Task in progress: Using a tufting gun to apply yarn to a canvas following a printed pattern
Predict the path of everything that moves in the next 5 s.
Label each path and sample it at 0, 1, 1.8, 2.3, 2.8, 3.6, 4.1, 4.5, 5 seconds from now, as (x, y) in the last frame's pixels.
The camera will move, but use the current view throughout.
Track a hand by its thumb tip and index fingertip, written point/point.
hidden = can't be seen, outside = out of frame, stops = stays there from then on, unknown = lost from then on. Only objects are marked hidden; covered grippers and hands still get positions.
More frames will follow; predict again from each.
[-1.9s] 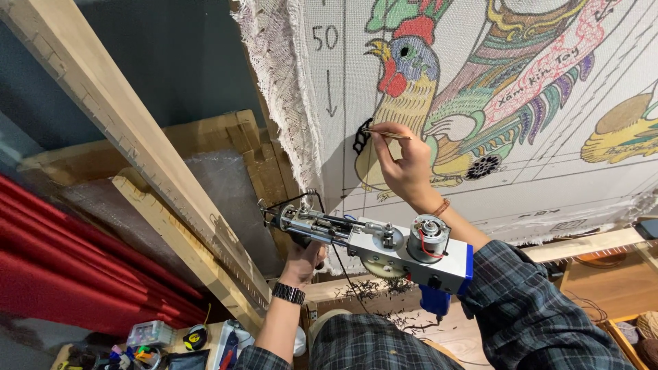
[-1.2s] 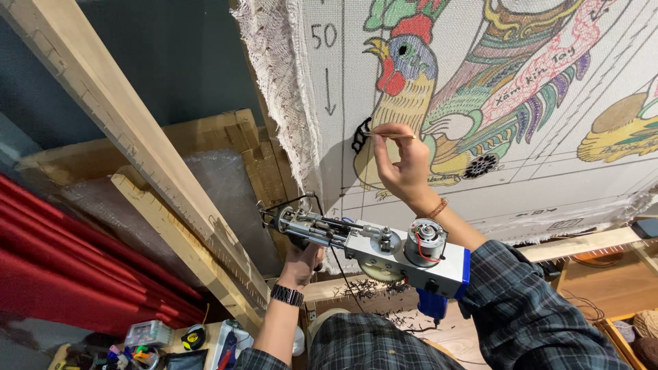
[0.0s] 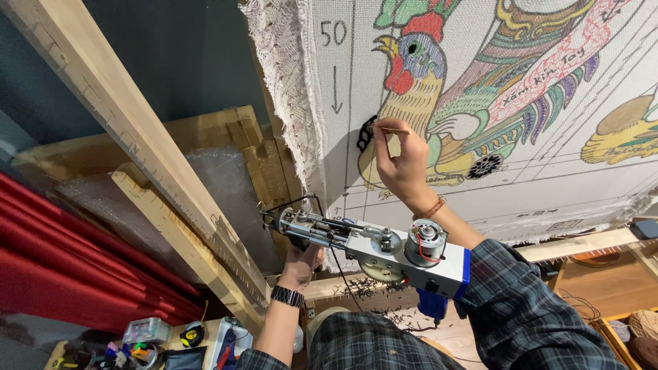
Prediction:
thin gold tweezers: (392, 129) (407, 132) (405, 133) (402, 130) (394, 144) (400, 135) (413, 131) (423, 128) (409, 122)
left hand: (322, 240)/(316, 263) (321, 238)/(312, 271) (321, 234)/(313, 266) (319, 240)/(311, 265) (319, 241)/(312, 267) (315, 240)/(307, 269) (295, 244)/(303, 269) (304, 252)/(308, 267) (311, 248)/(309, 267)
right hand: (380, 131)/(378, 125) (391, 133)/(388, 125) (389, 132)/(387, 126) (390, 130)/(387, 124) (389, 148)/(390, 160) (391, 138)/(382, 149) (382, 146)/(374, 126) (415, 124)/(405, 128) (395, 122)/(392, 112)

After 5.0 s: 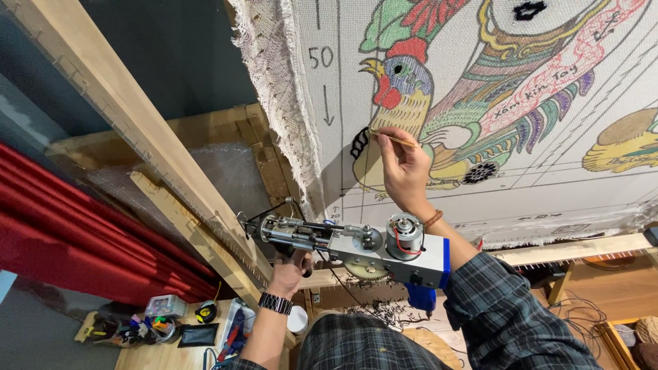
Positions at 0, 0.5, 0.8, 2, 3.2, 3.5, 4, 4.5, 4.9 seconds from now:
silver and blue tufting gun: (363, 250) (361, 255) (358, 253) (358, 253) (356, 252) (357, 253) (365, 259) (378, 260) (393, 285)
thin gold tweezers: (395, 139) (399, 142) (396, 144) (387, 141) (399, 145) (406, 148) (390, 149) (421, 190) (496, 270)
left hand: (307, 246)/(305, 263) (301, 243)/(300, 270) (299, 241)/(298, 270) (301, 235)/(296, 267) (298, 237)/(297, 266) (300, 239)/(299, 266) (303, 255)/(303, 269) (311, 271)/(319, 287) (328, 306)/(326, 329)
right hand: (381, 138)/(379, 129) (389, 142)/(384, 136) (384, 143)/(380, 136) (378, 140)/(373, 134) (390, 141)/(383, 137) (400, 150)/(384, 155) (374, 150)/(387, 157) (436, 196)/(429, 203) (494, 284)/(467, 279)

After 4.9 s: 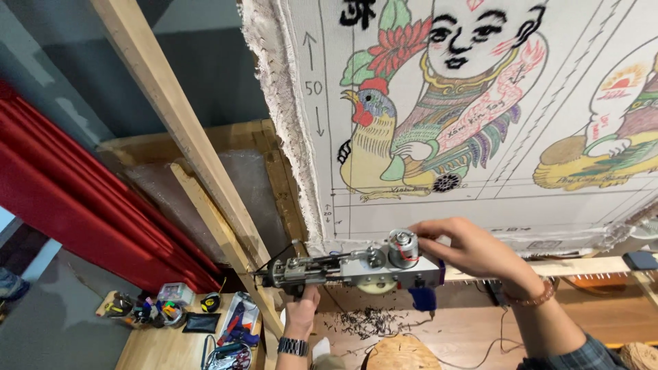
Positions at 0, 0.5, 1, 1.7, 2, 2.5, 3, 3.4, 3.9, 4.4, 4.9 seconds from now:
silver and blue tufting gun: (370, 269) (372, 282) outside outside outside outside (499, 365) (459, 308) (503, 293) (536, 260) (527, 246)
thin gold tweezers: (422, 234) (436, 254) hidden hidden hidden hidden hidden hidden hidden hidden hidden
left hand: (315, 283)/(311, 300) (311, 306)/(315, 312) outside outside outside outside outside/(400, 350) (329, 283)/(349, 273) (352, 174)/(327, 144) (336, 154)/(329, 148) (336, 151)/(329, 146)
right hand: (418, 242)/(404, 242) (464, 300)/(439, 259) outside outside outside outside outside (498, 363)/(478, 354) (543, 346)/(517, 336) (584, 301)/(567, 293) (573, 281)/(564, 277)

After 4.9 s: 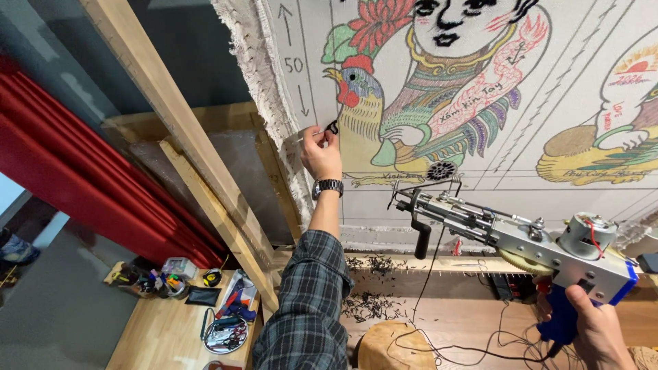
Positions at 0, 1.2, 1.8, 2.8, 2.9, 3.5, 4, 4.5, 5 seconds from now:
silver and blue tufting gun: (524, 246) (517, 233) (519, 237) (525, 243) (527, 244) (534, 245) (533, 247) (505, 254) (496, 273)
left hand: (328, 137)/(321, 132) (333, 149)/(316, 142) (329, 147)/(313, 137) (331, 147)/(312, 145) (330, 147)/(312, 143) (330, 149)/(313, 150) (336, 167)/(313, 160) (349, 173)/(316, 145) (349, 165)/(336, 126)
right hand: (569, 286)/(562, 281) (558, 275)/(540, 264) (558, 282)/(542, 272) (567, 289)/(545, 286) (570, 289)/(544, 291) (575, 295)/(551, 284) (574, 297)/(545, 292) (541, 301)/(518, 299) (524, 327)/(514, 319)

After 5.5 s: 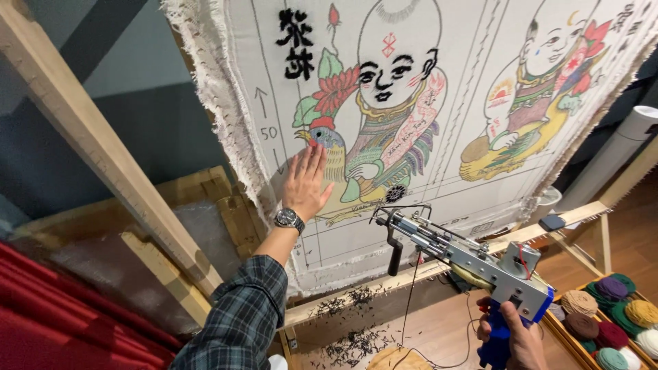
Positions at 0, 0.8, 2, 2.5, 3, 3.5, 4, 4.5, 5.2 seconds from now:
silver and blue tufting gun: (473, 265) (487, 253) (511, 233) (521, 230) (532, 228) (526, 227) (511, 234) (498, 233) (491, 237)
left hand: (336, 184)/(325, 150) (364, 138)/(360, 94) (393, 131)/(393, 88) (403, 148)/(409, 110) (377, 160)/(371, 123) (427, 200)/(395, 180) (464, 242)/(443, 235) (431, 246)/(437, 248) (430, 252)/(426, 253)
right hand: (505, 298)/(486, 303) (522, 286)/(508, 285) (553, 264)/(540, 251) unknown

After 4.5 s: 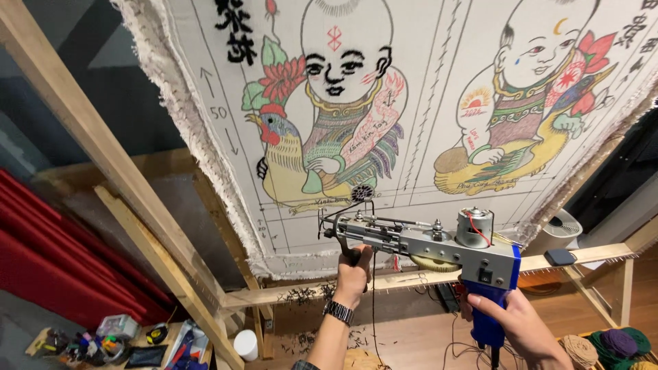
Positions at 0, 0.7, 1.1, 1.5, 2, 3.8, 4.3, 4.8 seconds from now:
silver and blue tufting gun: (432, 248) (416, 249) (393, 251) (373, 255) (348, 275) (442, 313) (467, 325) (488, 337)
thin gold tweezers: hidden hidden hidden (441, 253) (420, 284) (533, 321) (566, 339) (593, 354)
left hand: (369, 250)/(374, 254) (355, 254)/(352, 254) (341, 251)/(337, 255) (322, 250)/(325, 246) (305, 263)/(308, 257) (376, 294)/(373, 300) (395, 305)/(394, 306) (405, 317)/(403, 313)
right hand: (470, 298)/(469, 291) (447, 287)/(449, 293) (431, 286)/(419, 289) (407, 293)/(399, 293) (356, 319)/(368, 312) unknown

